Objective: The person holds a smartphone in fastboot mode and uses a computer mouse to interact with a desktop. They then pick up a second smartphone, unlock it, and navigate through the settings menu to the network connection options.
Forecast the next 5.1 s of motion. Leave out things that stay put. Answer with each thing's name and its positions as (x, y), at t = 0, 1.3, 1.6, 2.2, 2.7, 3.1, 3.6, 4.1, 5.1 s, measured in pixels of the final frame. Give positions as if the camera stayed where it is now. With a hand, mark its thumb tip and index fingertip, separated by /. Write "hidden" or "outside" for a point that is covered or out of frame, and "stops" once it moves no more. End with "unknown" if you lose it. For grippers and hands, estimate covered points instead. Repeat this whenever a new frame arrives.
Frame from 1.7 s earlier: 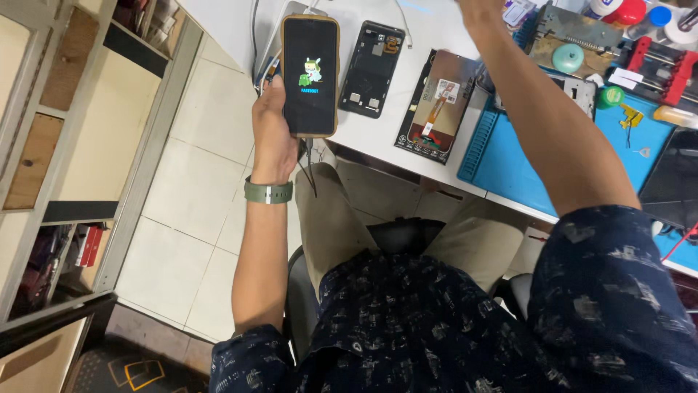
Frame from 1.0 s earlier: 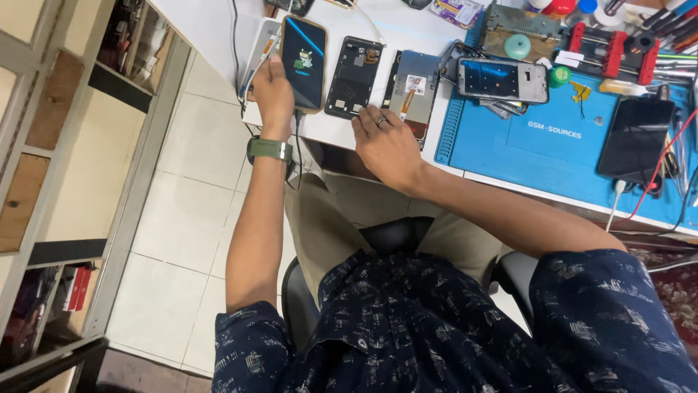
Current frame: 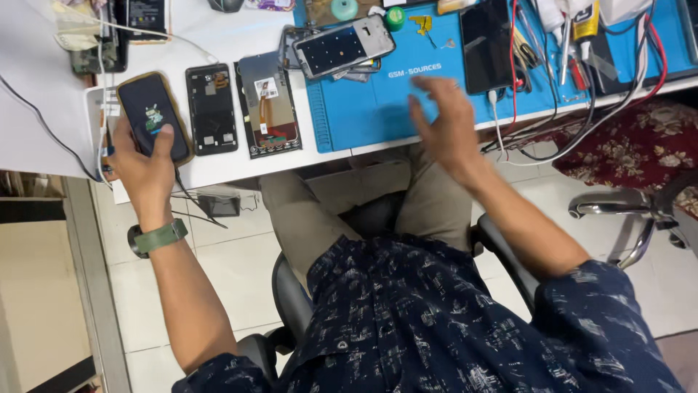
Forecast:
large black smartphone: (487, 46) (439, 80) (426, 91) (487, 37) (464, 61) (480, 44) (495, 74) (479, 46) (492, 3)
white USB cable: (497, 122) (494, 160) (469, 184) (478, 142) (480, 172) (499, 148) (507, 174) (489, 143) (483, 167)
left hand: (174, 123)/(130, 114) (380, 43)/(494, 18) (393, 28)/(503, 4) outside (435, 34)/(427, 4) outside/(560, 6) (491, 15)/(580, 38) outside outside
right hand: (412, 104)/(412, 85) (527, 118)/(577, 86) (494, 162)/(497, 142) (502, 132)/(489, 131) (490, 131)/(478, 146) (552, 135)/(545, 116) (596, 115)/(588, 72) (516, 119)/(496, 90) (502, 132)/(496, 154)

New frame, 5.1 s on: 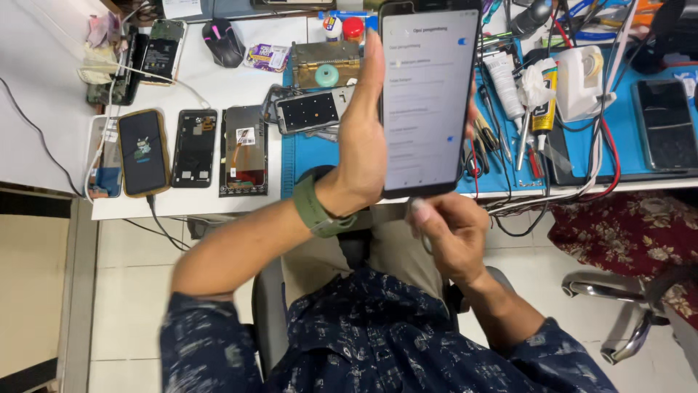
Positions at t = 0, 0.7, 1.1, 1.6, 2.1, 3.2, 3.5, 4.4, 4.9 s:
large black smartphone: (428, 98) (410, 114) (377, 117) (359, 112) (365, 116) (369, 120) stops
left hand: (368, 48)/(477, 75) (364, 77)/(453, 96) (329, 86)/(414, 97) (308, 86)/(391, 86) (320, 88)/(396, 88) (330, 101)/(396, 93) (330, 101)/(396, 96) stops
right hand: (419, 212)/(418, 230) (414, 241)/(436, 194) (400, 234)/(406, 198) (389, 224)/(393, 192) (394, 223)/(391, 193) (390, 224)/(395, 200) (389, 222)/(393, 199) stops

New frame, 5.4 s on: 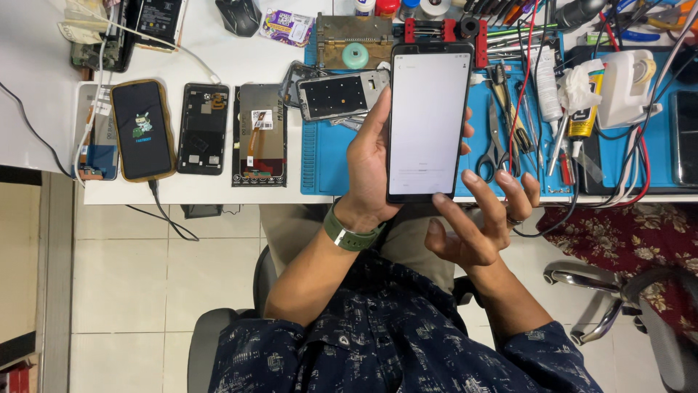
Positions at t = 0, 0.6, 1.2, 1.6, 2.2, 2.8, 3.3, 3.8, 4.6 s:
left hand: (388, 98)/(462, 101) (384, 98)/(459, 103) (385, 101)/(458, 100) (385, 103)/(459, 107) (384, 103)/(453, 103) (395, 110)/(468, 108) (384, 111)/(456, 110) (383, 103)/(453, 102) (384, 100)/(452, 98)
right hand: (436, 228)/(436, 207) (434, 228)/(446, 208) (442, 242)/(447, 210) (435, 227)/(445, 197) (440, 231)/(462, 204) (448, 251)/(455, 218) (442, 256)/(453, 222) (437, 237)/(444, 207) (447, 222)/(467, 189)

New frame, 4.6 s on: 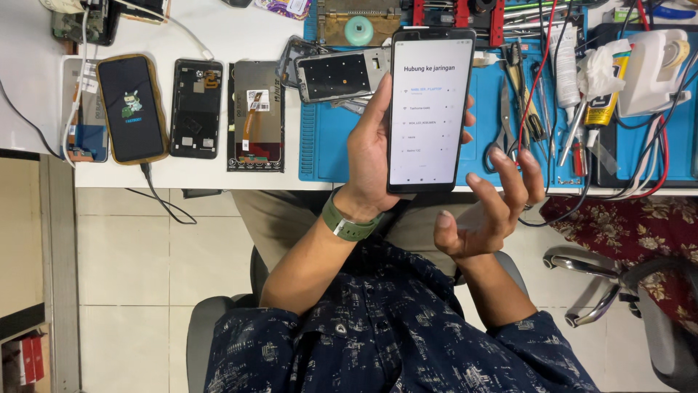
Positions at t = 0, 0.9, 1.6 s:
large black smartphone: (429, 110) (329, 122) (190, 107)
left hand: (387, 85)/(462, 84) (283, 119)/(338, 93) (147, 78)/(175, 114)
right hand: (450, 219)/(474, 184) (426, 218)/(441, 191) (402, 196)/(412, 174)

